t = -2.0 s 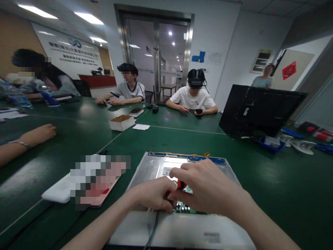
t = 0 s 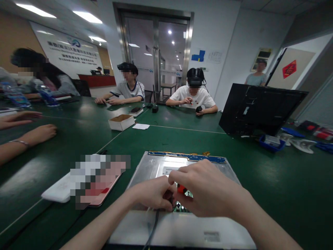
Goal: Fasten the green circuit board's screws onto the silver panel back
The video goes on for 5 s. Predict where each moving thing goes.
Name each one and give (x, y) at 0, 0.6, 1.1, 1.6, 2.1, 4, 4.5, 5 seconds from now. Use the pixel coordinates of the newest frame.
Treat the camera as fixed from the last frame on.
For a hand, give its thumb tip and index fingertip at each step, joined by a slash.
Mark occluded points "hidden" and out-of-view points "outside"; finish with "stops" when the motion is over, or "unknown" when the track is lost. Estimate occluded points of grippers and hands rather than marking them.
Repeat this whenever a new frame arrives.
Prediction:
right hand: (180, 195)/(180, 192) (181, 197)/(178, 191) (179, 197)/(180, 190) (179, 197)/(182, 191) (180, 190)/(182, 188) (182, 195)/(179, 190) (175, 193)/(183, 186) (174, 192)/(176, 186)

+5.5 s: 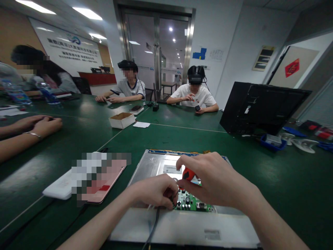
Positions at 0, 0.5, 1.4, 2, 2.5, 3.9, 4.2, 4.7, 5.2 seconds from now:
orange and black screwdriver: (187, 176) (182, 181) (188, 176) (202, 153) hidden (203, 162) (208, 159) (207, 161) (206, 162)
left hand: (171, 210)/(173, 210) (170, 209)/(172, 207) (168, 210)/(174, 207) (171, 167)/(175, 162) (172, 165)/(175, 162) (173, 160)/(176, 161) (195, 174)/(199, 177) (197, 176)/(203, 180) (196, 180)/(205, 184)
right hand: (180, 182)/(181, 174) (176, 189)/(176, 182) (181, 184)/(180, 175) (207, 152)/(212, 152) unknown

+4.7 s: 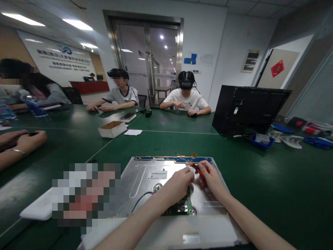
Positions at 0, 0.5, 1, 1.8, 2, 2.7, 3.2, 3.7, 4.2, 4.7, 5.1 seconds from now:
orange and black screwdriver: (195, 167) (194, 167) (195, 165) (196, 167) (197, 166) (203, 162) (210, 159) (202, 166) (197, 169) stops
left hand: (187, 182)/(193, 186) (185, 187)/(194, 191) (187, 186)/(194, 187) (188, 187)/(190, 188) (189, 187)/(189, 190) (187, 187)/(190, 190) (187, 188)/(190, 189) (186, 189)/(190, 189) stops
right hand: (198, 164)/(197, 168) (197, 165)/(197, 169) (199, 164)/(199, 168) (200, 164)/(200, 169) (201, 164)/(200, 167) (201, 165)/(204, 161) (210, 154)/(210, 157) (203, 160)/(207, 148) (198, 167)/(198, 155) (194, 171)/(198, 152) (193, 173)/(198, 152)

